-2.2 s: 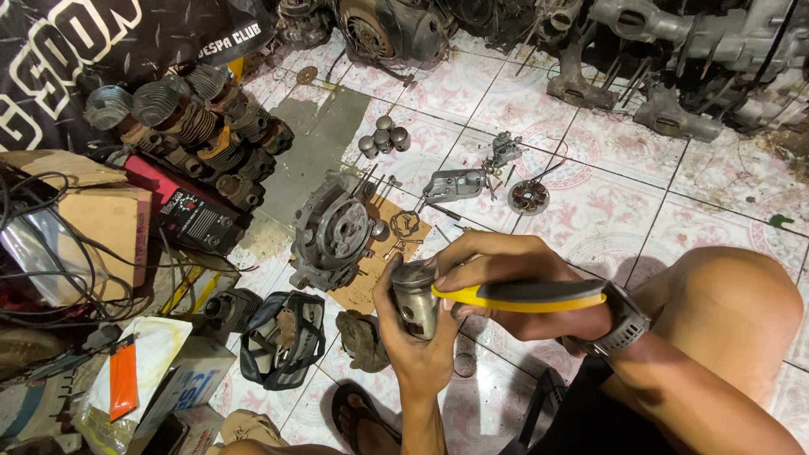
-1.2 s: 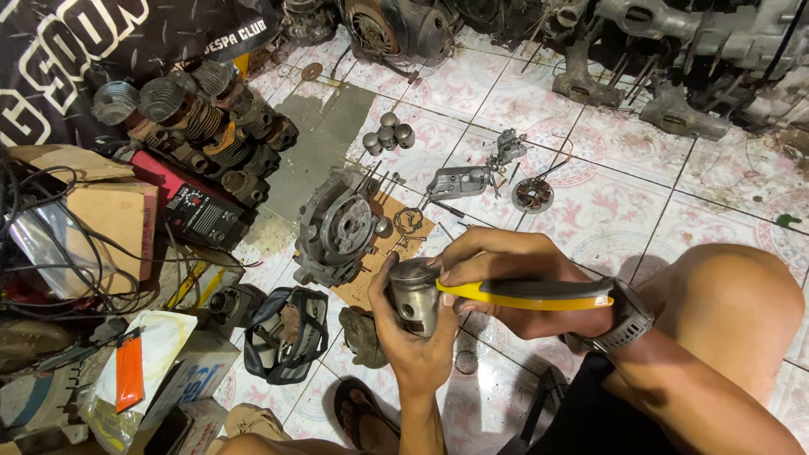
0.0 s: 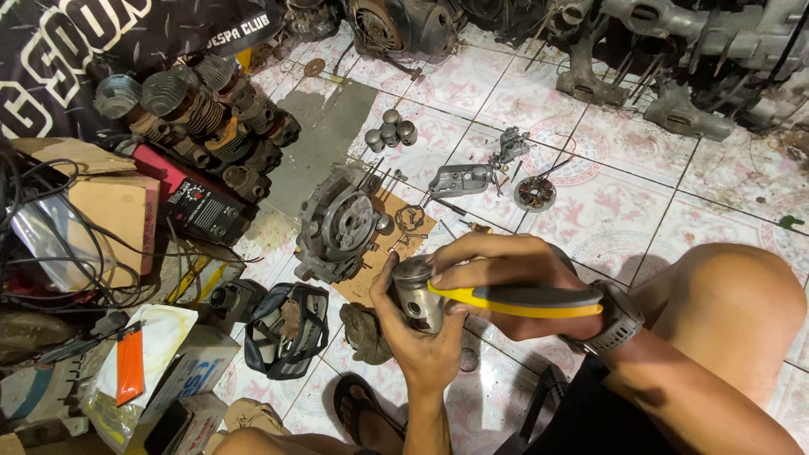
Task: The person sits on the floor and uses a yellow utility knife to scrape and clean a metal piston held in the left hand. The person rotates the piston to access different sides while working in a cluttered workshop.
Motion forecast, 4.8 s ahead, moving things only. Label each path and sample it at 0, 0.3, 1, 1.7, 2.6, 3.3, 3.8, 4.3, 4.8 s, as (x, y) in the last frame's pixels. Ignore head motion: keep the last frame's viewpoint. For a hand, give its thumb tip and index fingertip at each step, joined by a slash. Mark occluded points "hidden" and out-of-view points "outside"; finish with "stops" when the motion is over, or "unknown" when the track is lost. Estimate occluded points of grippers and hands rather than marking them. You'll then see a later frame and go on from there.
left hand: (458, 299)/(394, 260) (441, 294)/(384, 255) (441, 293)/(394, 257) (440, 295)/(400, 256) (445, 299)/(401, 262) (453, 300)/(405, 265) (448, 304)/(400, 266) stops
right hand: (467, 302)/(438, 289) (464, 295)/(444, 278) (457, 296)/(445, 284) (466, 290)/(454, 285) (457, 309)/(443, 287) (469, 303)/(450, 288) (459, 315)/(439, 290) (462, 303)/(450, 287) (457, 313)/(439, 285)

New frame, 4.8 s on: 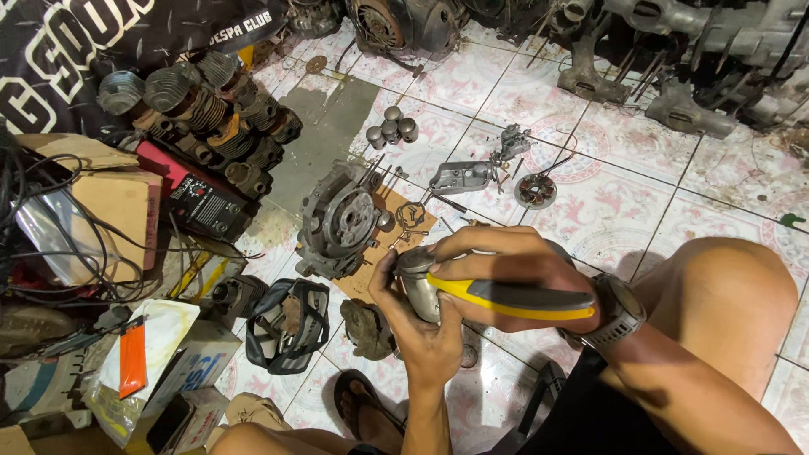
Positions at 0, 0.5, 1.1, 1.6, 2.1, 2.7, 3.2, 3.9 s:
yellow and grey utility knife: (511, 297) (517, 293) (524, 292) (511, 297) (527, 290) (521, 296) (504, 304) (508, 300)
left hand: (442, 293)/(390, 256) (448, 291)/(400, 250) (451, 292)/(406, 255) (444, 294)/(400, 259) (453, 292)/(403, 260) (450, 291)/(397, 259) (460, 293)/(394, 263) (458, 290)/(397, 264)
right hand: (454, 303)/(437, 276) (459, 296)/(440, 276) (459, 292)/(449, 277) (453, 307)/(438, 279) (465, 291)/(448, 276) (454, 301)/(447, 276) (451, 307)/(435, 279) (453, 301)/(433, 277)

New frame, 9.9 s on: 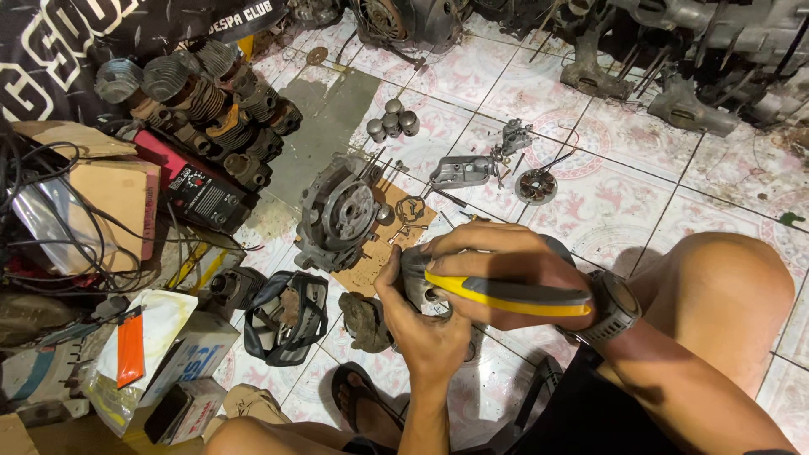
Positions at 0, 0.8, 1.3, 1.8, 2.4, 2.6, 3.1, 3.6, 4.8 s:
metal piston: (423, 281) (412, 279) (419, 280) (419, 282) (419, 282) (420, 282) (418, 284) (416, 285) (408, 288)
yellow and grey utility knife: (507, 293) (519, 266) (520, 276) (510, 285) (511, 289) (511, 289) (513, 290) (506, 301) (526, 286)
left hand: (459, 284)/(401, 254) (446, 282)/(386, 256) (448, 283)/(393, 258) (449, 283)/(392, 261) (452, 286)/(393, 261) (454, 285)/(397, 264) (450, 287)/(391, 266) (449, 289)/(390, 270) (429, 296)/(379, 261)
right hand: (450, 299)/(434, 275) (453, 281)/(442, 265) (454, 288)/(441, 268) (448, 288)/(432, 270) (450, 294)/(436, 272) (447, 291)/(437, 271) (450, 294)/(434, 274) (446, 298)/(429, 281) (458, 292)/(441, 276)

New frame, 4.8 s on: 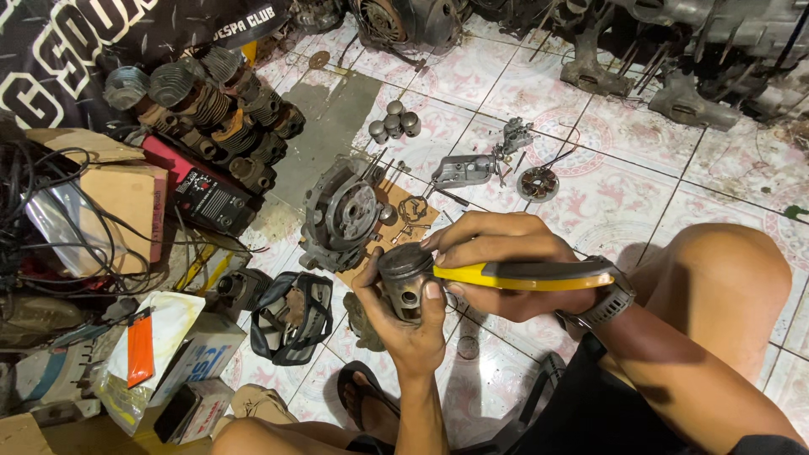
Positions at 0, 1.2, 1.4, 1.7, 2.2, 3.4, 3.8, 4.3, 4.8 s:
yellow and grey utility knife: (521, 274) (515, 280) (509, 285) (507, 284) (511, 286) (517, 277) (517, 273) (506, 277) (506, 279)
left hand: (428, 288)/(380, 255) (444, 289)/(384, 265) (443, 289)/(385, 266) (440, 287)/(386, 260) (427, 288)/(388, 256) (389, 286)/(400, 246) (380, 289)/(405, 263) (373, 274)/(405, 240) (367, 263)/(409, 237)
right hand: (455, 281)/(438, 266) (453, 293)/(433, 271) (447, 294)/(429, 273) (447, 295)/(430, 270) (447, 297)/(431, 269) (449, 288)/(437, 271) (450, 283)/(436, 270) (442, 284)/(429, 270) (442, 287)/(430, 276)

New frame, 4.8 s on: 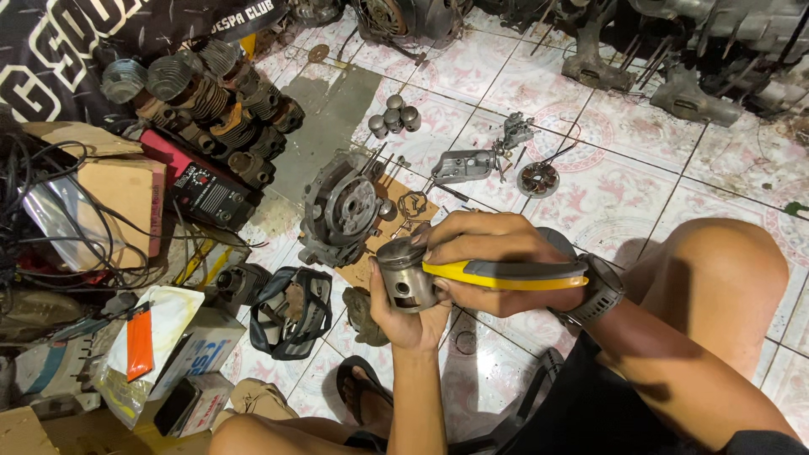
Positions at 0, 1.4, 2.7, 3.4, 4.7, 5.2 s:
yellow and grey utility knife: (504, 273) (500, 273) (513, 262) (501, 254) (495, 262) (495, 266)
left hand: (366, 258)/(408, 232) (374, 259)/(413, 234) (377, 257)/(420, 237) (356, 265)/(404, 238) (389, 280)/(389, 234) (387, 280)/(388, 235)
right hand: (440, 281)/(428, 270) (441, 283)/(429, 272) (444, 271)/(435, 259) (426, 259)/(429, 243) (418, 258)/(429, 245) (417, 259)/(427, 245)

